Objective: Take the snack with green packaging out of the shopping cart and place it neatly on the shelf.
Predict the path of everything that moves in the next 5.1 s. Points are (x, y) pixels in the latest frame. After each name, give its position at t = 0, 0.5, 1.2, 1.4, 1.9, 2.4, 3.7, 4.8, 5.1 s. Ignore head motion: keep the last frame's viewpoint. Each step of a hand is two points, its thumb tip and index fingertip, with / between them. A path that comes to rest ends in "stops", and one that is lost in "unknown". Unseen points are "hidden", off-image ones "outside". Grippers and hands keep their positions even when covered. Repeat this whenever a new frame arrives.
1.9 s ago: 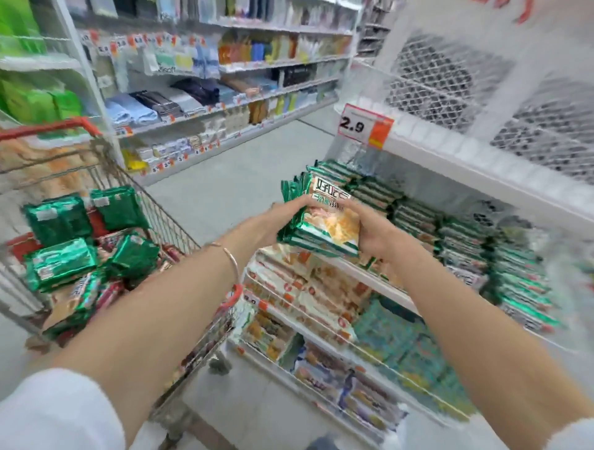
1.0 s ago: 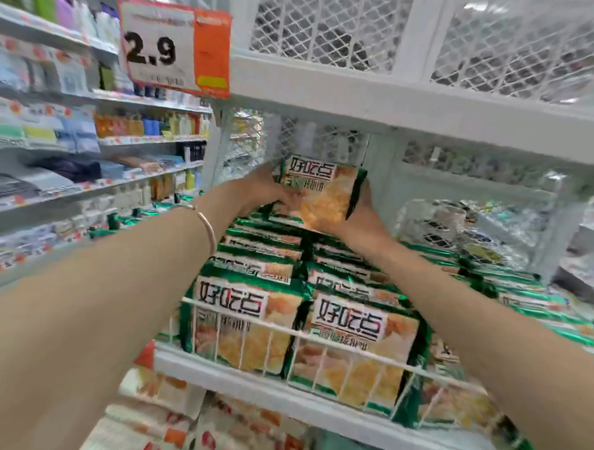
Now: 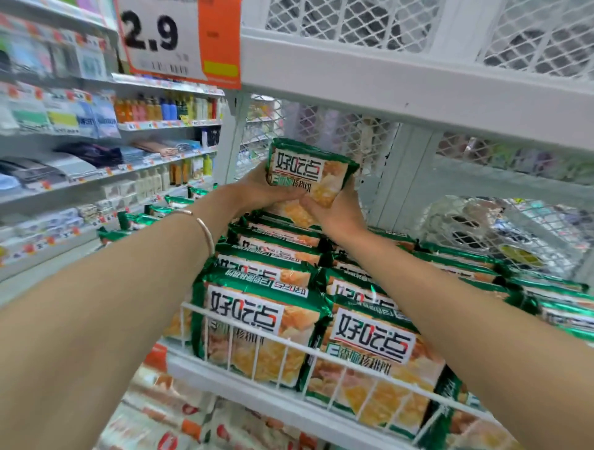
stack of green biscuit packs: (308, 184) (255, 100) stops
green biscuit pack: outside outside outside outside outside outside hidden outside (209, 275)
green biscuit pack: outside outside outside outside outside outside hidden (3, 234) (268, 208)
left hand: (305, 194)/(288, 172) (54, 238)/(36, 214) unknown
right hand: (293, 196)/(339, 174) (184, 247)/(224, 188) outside outside outside outside unknown

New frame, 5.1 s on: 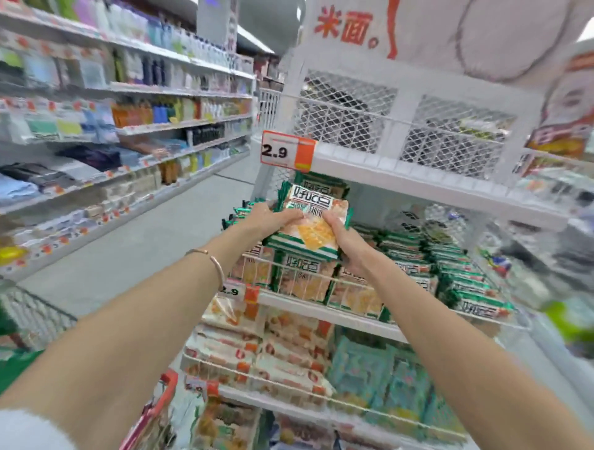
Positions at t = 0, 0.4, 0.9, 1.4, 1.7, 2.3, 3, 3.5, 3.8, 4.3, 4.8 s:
green biscuit pack: (302, 249) (325, 194) (318, 190) hidden hidden hidden hidden hidden hidden hidden hidden
green biscuit pack: (311, 221) (321, 215) (311, 215) stops
left hand: (304, 212)/(287, 212) (315, 235)/(314, 214) (306, 212)/(300, 181) (204, 248)/(188, 217) outside outside outside outside outside outside outside
right hand: (317, 207)/(314, 226) (318, 224)/(329, 212) (314, 233)/(319, 199) (277, 258)/(280, 236) (121, 337)/(128, 316) outside outside outside outside outside outside

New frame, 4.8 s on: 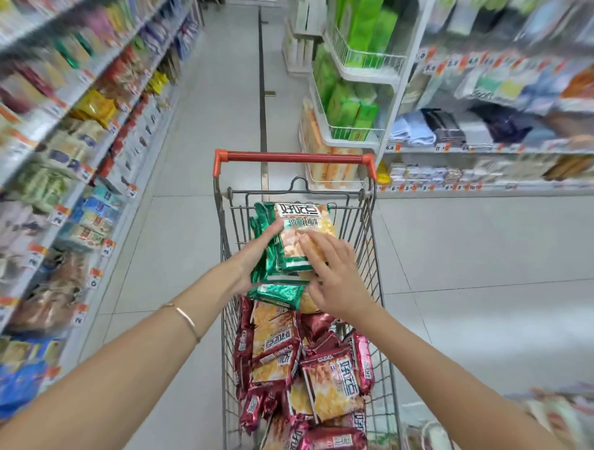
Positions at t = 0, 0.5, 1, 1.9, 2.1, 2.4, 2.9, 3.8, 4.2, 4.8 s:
green biscuit pack: (265, 249) (322, 347) outside hidden hidden hidden hidden hidden hidden hidden
green biscuit pack: (302, 237) (360, 336) outside hidden hidden hidden hidden hidden hidden hidden
left hand: (283, 217)/(277, 242) (359, 296)/(328, 285) unknown
right hand: (311, 275)/(301, 242) (375, 324)/(352, 331) unknown

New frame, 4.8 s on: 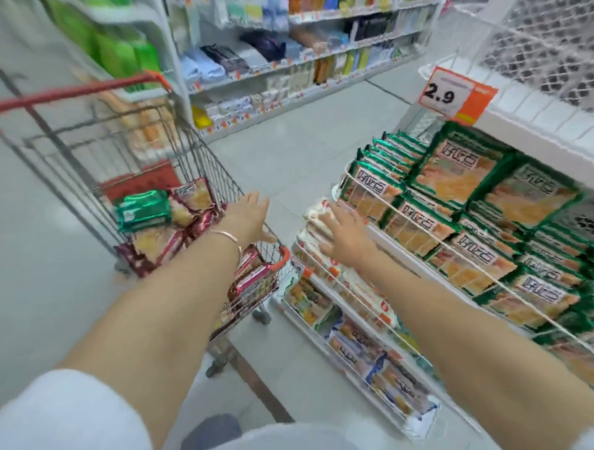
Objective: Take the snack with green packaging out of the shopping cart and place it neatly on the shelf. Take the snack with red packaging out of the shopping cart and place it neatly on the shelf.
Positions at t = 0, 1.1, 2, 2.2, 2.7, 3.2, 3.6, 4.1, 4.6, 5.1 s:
green biscuit pack: (144, 211) (119, 182) (146, 162) (188, 202) (448, 219) (554, 222) (542, 209) (531, 205) stops
left hand: (278, 241)/(265, 196) (75, 226)/(59, 236) (149, 184)/(141, 177) (197, 204)/(201, 179) (442, 215)/(399, 211) (508, 206)/(509, 202) (508, 216)/(520, 170) (463, 214)/(498, 175) (251, 217)/(249, 199) (173, 239)/(169, 221)
right hand: (319, 245)/(320, 217) (153, 215)/(146, 192) (178, 158)/(171, 182) (200, 177)/(204, 167) (462, 210)/(455, 218) (548, 238)/(550, 233) (533, 231)/(577, 198) (512, 254)/(510, 221) (316, 241)/(308, 220) (252, 233)/(243, 230)

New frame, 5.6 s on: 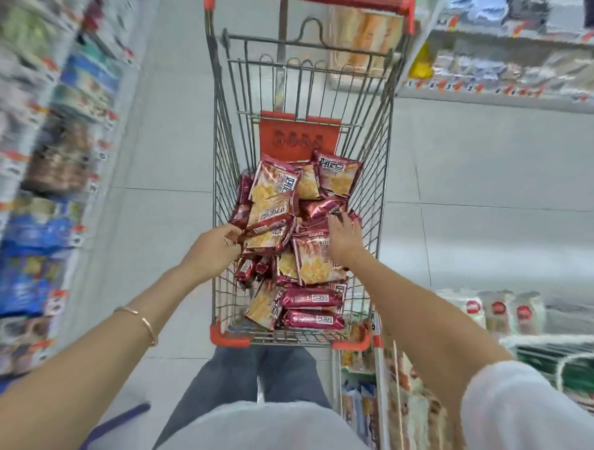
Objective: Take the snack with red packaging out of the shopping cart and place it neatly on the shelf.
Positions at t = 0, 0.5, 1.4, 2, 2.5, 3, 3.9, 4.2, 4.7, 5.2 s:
red biscuit pack: hidden (306, 238) (243, 199) (314, 190) hidden hidden hidden hidden hidden hidden
red biscuit pack: (318, 257) (318, 257) (330, 241) (343, 171) hidden hidden hidden hidden hidden hidden
left hand: (237, 246)/(241, 233) (303, 264)/(299, 233) (248, 198)/(238, 197) (347, 153)/(323, 187) unknown
right hand: (328, 245)/(334, 216) (324, 245)/(311, 226) (339, 230)/(346, 230) (376, 135)/(348, 168) unknown

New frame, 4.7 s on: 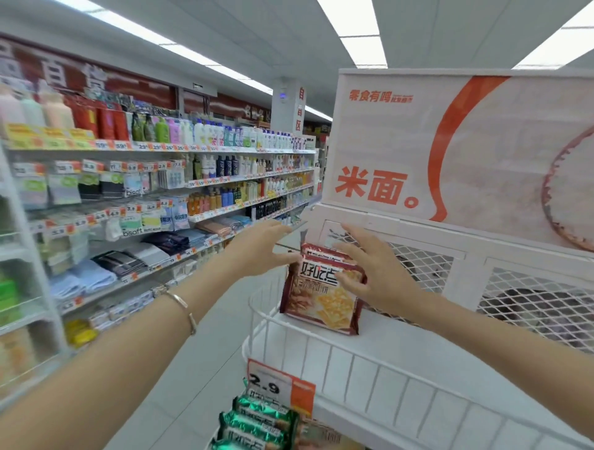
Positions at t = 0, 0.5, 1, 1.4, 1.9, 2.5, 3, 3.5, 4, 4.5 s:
left hand: (303, 259)/(294, 227) outside outside outside outside outside outside outside outside (1, 419)/outside
right hand: (335, 275)/(332, 248) (56, 409)/(76, 375) outside outside outside outside outside outside outside (50, 408)/(42, 431)

